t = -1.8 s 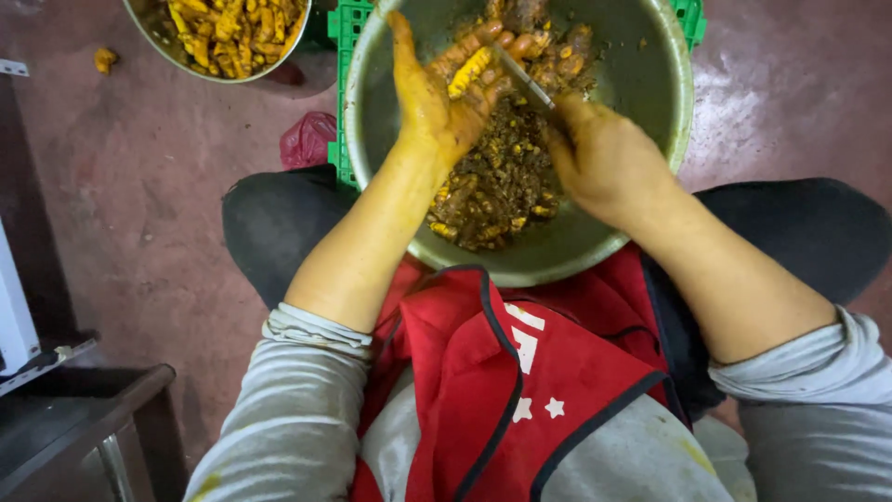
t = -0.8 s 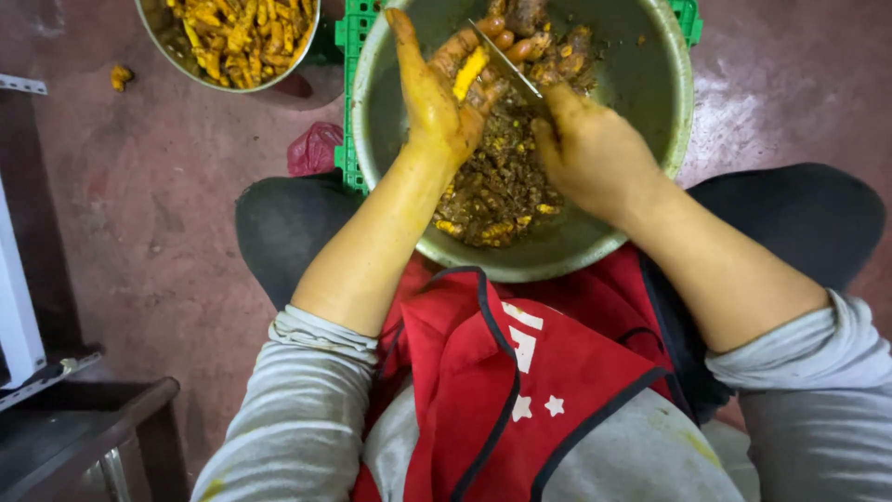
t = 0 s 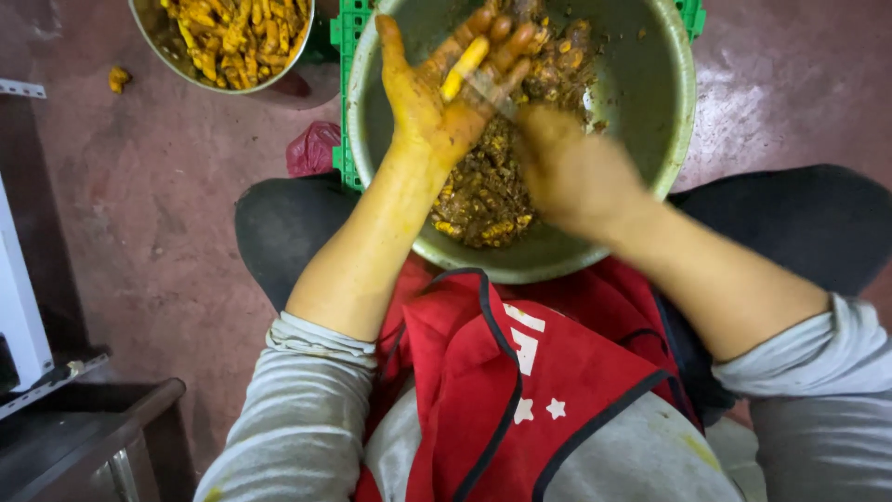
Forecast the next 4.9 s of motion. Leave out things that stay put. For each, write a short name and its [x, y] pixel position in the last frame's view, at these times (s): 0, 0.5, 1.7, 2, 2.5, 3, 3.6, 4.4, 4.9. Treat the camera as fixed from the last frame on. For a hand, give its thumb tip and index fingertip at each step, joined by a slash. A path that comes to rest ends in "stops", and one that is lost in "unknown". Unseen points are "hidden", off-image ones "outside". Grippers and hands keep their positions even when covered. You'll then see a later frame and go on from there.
small metal knife: [502, 103] [474, 116] [481, 135] [497, 117] [500, 103] [560, 70] [539, 56] [495, 103] [483, 107]
long finger of turmeric root: [464, 68] [458, 71] [447, 64] [452, 71] [449, 66] [476, 71] [489, 77] [475, 66] [471, 63]
left hand: [379, 19]/[485, 21] [378, 23]/[476, 23] [357, 15]/[480, 24] [370, 18]/[489, 22] [363, 12]/[484, 19] [414, 32]/[512, 13] [431, 33]/[493, 22] [392, 31]/[478, 24] [385, 31]/[478, 23]
right hand: [518, 145]/[520, 131] [509, 154]/[509, 124] [510, 172]/[514, 154] [522, 161]/[524, 145] [528, 153]/[537, 141] [522, 114]/[538, 80] [530, 84]/[534, 86] [504, 138]/[518, 135] [503, 138]/[515, 132]

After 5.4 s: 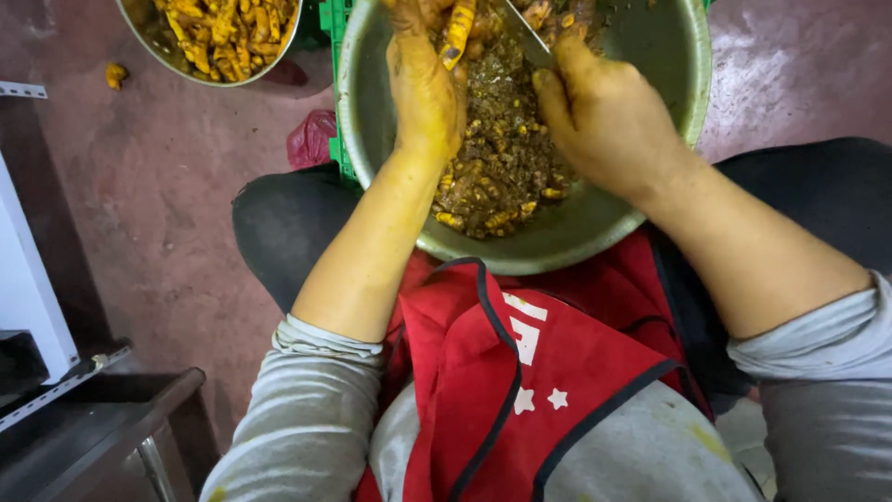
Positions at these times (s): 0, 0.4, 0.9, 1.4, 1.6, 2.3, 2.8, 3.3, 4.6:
small metal knife: [534, 43] [526, 47] [495, 103] [522, 54] [488, 106] [493, 118] [524, 51] [529, 48] [547, 15]
long finger of turmeric root: [459, 31] [465, 36] [460, 41] [461, 47] [456, 45] [462, 48] [466, 52] [498, 62] [483, 55]
left hand: [388, 8]/[466, 2] [377, 7]/[471, 6] [381, 4]/outside [373, 13]/outside [366, 8]/outside outside [383, 5]/[466, 5] [508, 77]/[527, 6] [475, 79]/[508, 9]
right hand: [536, 87]/[556, 92] [530, 95]/[549, 89] [516, 134]/[536, 136] [534, 107]/[555, 110] [514, 142]/[534, 141] [515, 150]/[534, 150] [535, 104]/[554, 100] [540, 87]/[556, 88] [547, 44]/[557, 38]

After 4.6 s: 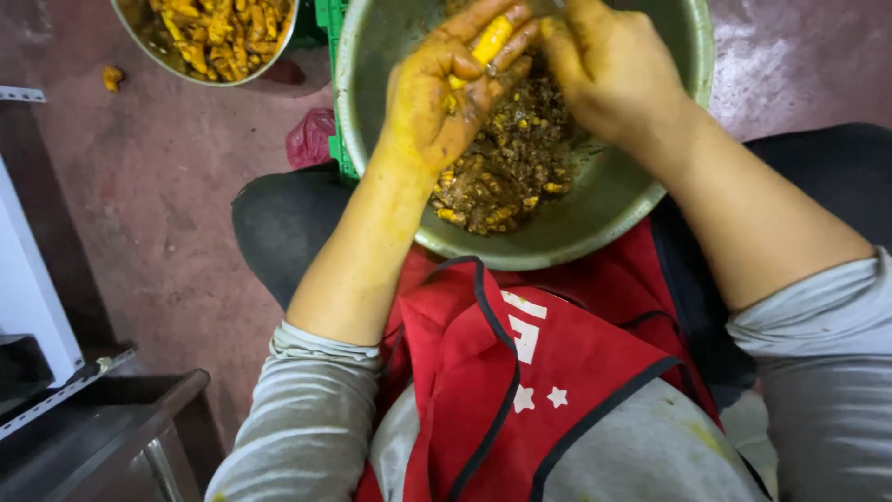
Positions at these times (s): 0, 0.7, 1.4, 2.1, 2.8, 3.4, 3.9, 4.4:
small metal knife: [546, 8] [536, 20] [498, 67] [544, 32] [480, 91] [567, 30] [575, 34] [559, 94]
long finger of turmeric root: [482, 50] [478, 45] [460, 51] [467, 38] [466, 37] [464, 47] hidden hidden
left hand: [474, 75]/[506, 3] [473, 45]/[504, 4] outside/[469, 4] [472, 17]/[473, 32] [456, 24]/[472, 4] [472, 33]/[457, 15] [425, 27]/[434, 29] [449, 128]/[467, 116]
right hand: [546, 38]/[556, 31] [533, 55]/[544, 37] [506, 104]/[526, 95] [561, 57]/[562, 36] [517, 114]/[533, 102] [570, 64]/[589, 62] [574, 66]/[591, 57] [578, 116]/[598, 103]

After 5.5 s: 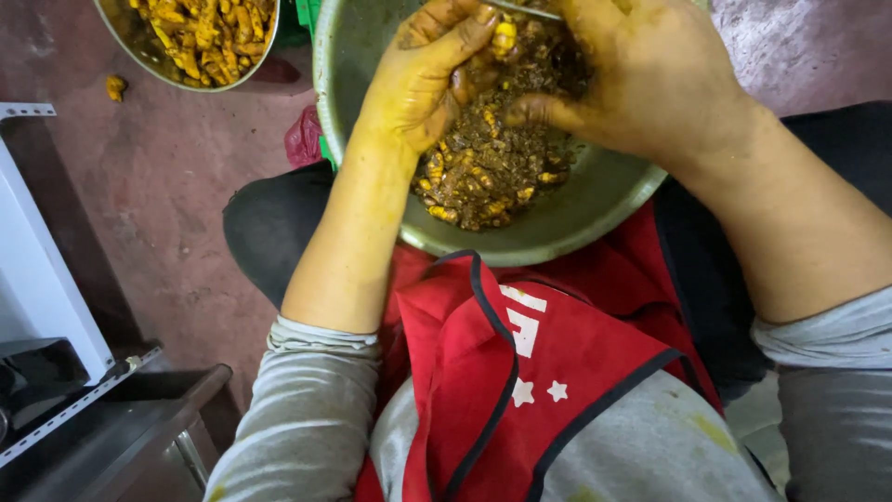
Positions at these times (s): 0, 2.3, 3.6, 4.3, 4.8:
small metal knife: [537, 13] hidden [516, 40] [525, 30] hidden
small knob of turmeric root: [503, 36] [495, 86] [495, 18] [499, 24] [493, 16]
left hand: [491, 19]/[495, 10] [484, 69]/[494, 49] [479, 9]/outside [480, 18]/[479, 4] [477, 21]/outside

